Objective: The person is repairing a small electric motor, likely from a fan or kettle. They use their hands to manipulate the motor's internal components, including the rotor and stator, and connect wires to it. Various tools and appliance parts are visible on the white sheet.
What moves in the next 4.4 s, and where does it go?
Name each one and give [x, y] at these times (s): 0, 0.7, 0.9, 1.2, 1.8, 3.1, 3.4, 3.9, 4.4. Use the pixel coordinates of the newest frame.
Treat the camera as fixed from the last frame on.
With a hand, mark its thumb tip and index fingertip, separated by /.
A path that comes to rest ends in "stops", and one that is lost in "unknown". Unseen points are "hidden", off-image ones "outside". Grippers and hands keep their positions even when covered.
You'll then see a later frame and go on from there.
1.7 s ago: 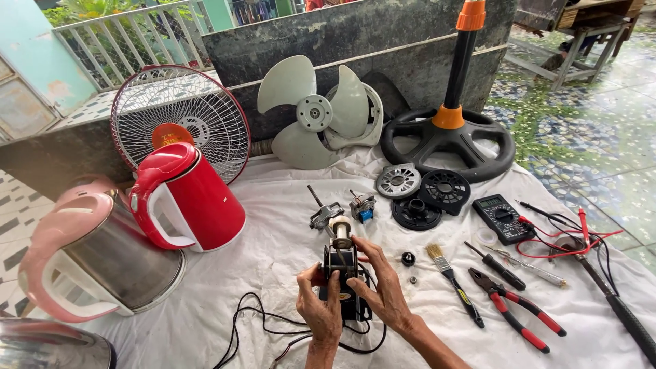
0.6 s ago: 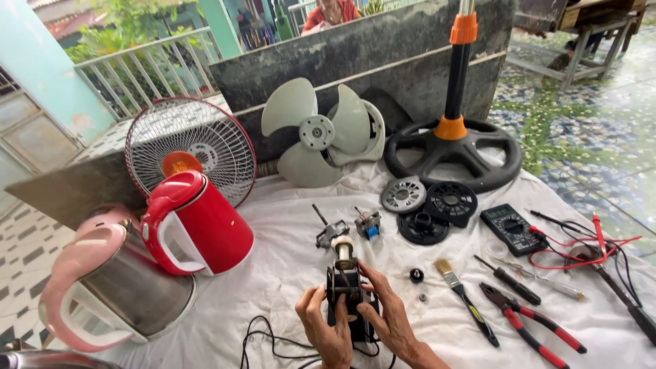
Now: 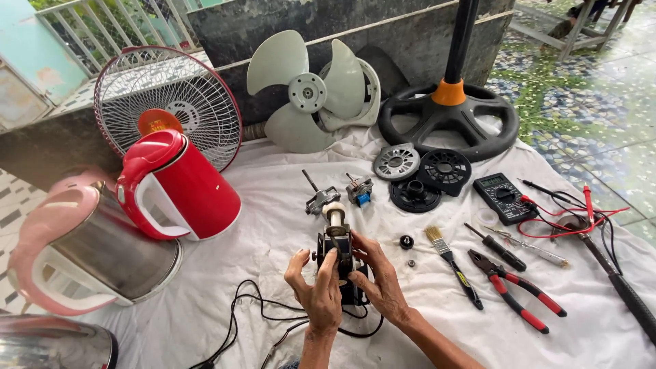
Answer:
left hand: [335, 260]/[334, 251] [331, 259]/[334, 255] [332, 261]/[335, 255] [333, 263]/[337, 257] [331, 264]/[309, 254] [330, 262]/[315, 260] [325, 261]/[312, 256] [324, 263]/[311, 253] [332, 260]/[332, 251]

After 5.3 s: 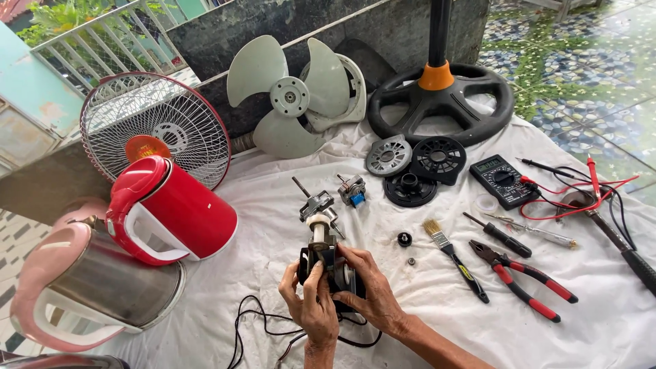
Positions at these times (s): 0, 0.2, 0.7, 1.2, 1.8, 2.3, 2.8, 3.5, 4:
small metal nut: [411, 261] [411, 261] [411, 261] [411, 261] [411, 261] [411, 261] [411, 261] [410, 263] [375, 256]
left hand: [320, 273]/[320, 265] [321, 272]/[325, 267] [322, 272]/[316, 258] [319, 274]/[301, 271] [313, 275]/[304, 271] [315, 278]/[307, 270] [346, 277]/[306, 275] stops
right hand: [336, 293]/[341, 246] [336, 292]/[342, 244] [338, 294]/[341, 244] [336, 294]/[342, 244] [337, 293]/[343, 243] [338, 293]/[342, 244] [343, 288]/[340, 244] [412, 265]/[411, 258] [369, 265]/[367, 255]

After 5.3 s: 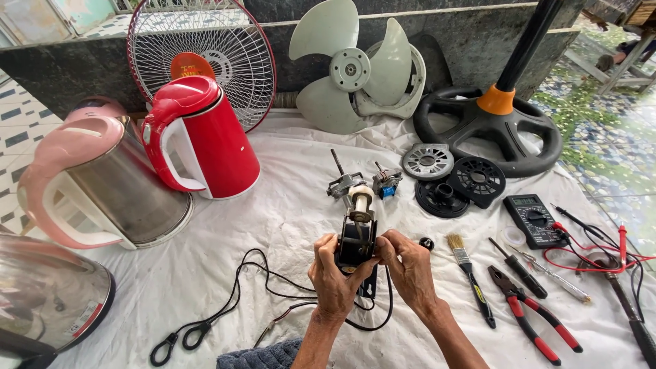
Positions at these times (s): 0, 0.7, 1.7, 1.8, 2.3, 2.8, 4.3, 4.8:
left hand: [377, 259]/[337, 240] [378, 259]/[336, 239] [379, 260]/[336, 240] [379, 261]/[336, 239] [380, 264]/[337, 238] [337, 252]/[337, 240] stops
right hand: [381, 240]/[381, 257] [380, 245]/[380, 248] [384, 243]/[385, 258] [383, 249]/[382, 246] [380, 252]/[382, 244] [380, 247]/[380, 253] stops

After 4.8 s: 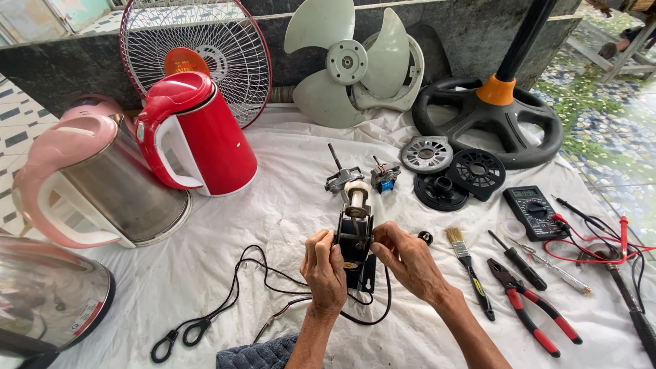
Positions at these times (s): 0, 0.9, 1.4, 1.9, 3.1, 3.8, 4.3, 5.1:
left hand: [334, 246]/[335, 235] [335, 245]/[335, 236] [335, 245]/[335, 235] [336, 242]/[337, 232] [329, 231]/[336, 230] [323, 224]/[334, 231] [328, 226]/[336, 231] [330, 223]/[340, 218]
right hand: [374, 245]/[378, 245] [376, 245]/[378, 238] [375, 244]/[379, 244] [375, 231]/[378, 248] [385, 236]/[380, 238] [384, 237]/[379, 240] stops

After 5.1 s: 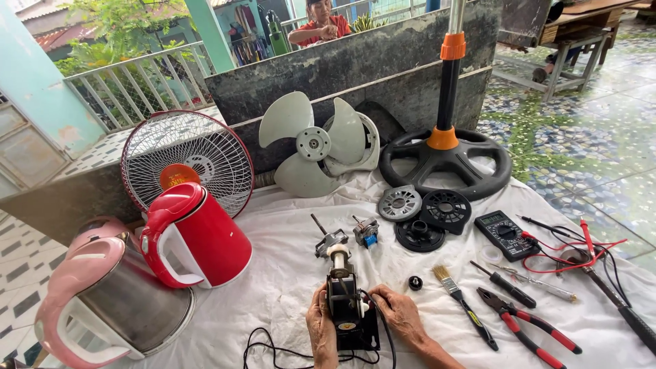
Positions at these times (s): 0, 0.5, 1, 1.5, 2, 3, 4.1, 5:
left hand: [321, 290]/[331, 283] [318, 291]/[332, 284] [317, 293]/[335, 289] [318, 301]/[331, 290] [317, 300]/[326, 293] [324, 311]/[326, 279] stops

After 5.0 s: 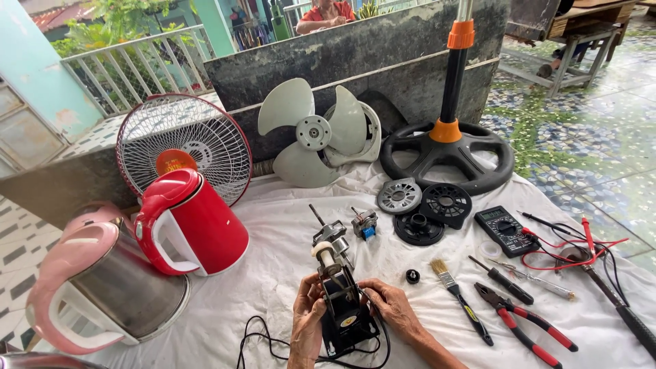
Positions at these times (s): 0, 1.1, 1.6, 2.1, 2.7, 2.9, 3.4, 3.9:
left hand: [323, 299]/[321, 276] [324, 298]/[322, 277] [317, 295]/[320, 277] [322, 295]/[325, 277] [327, 303]/[320, 298] stops

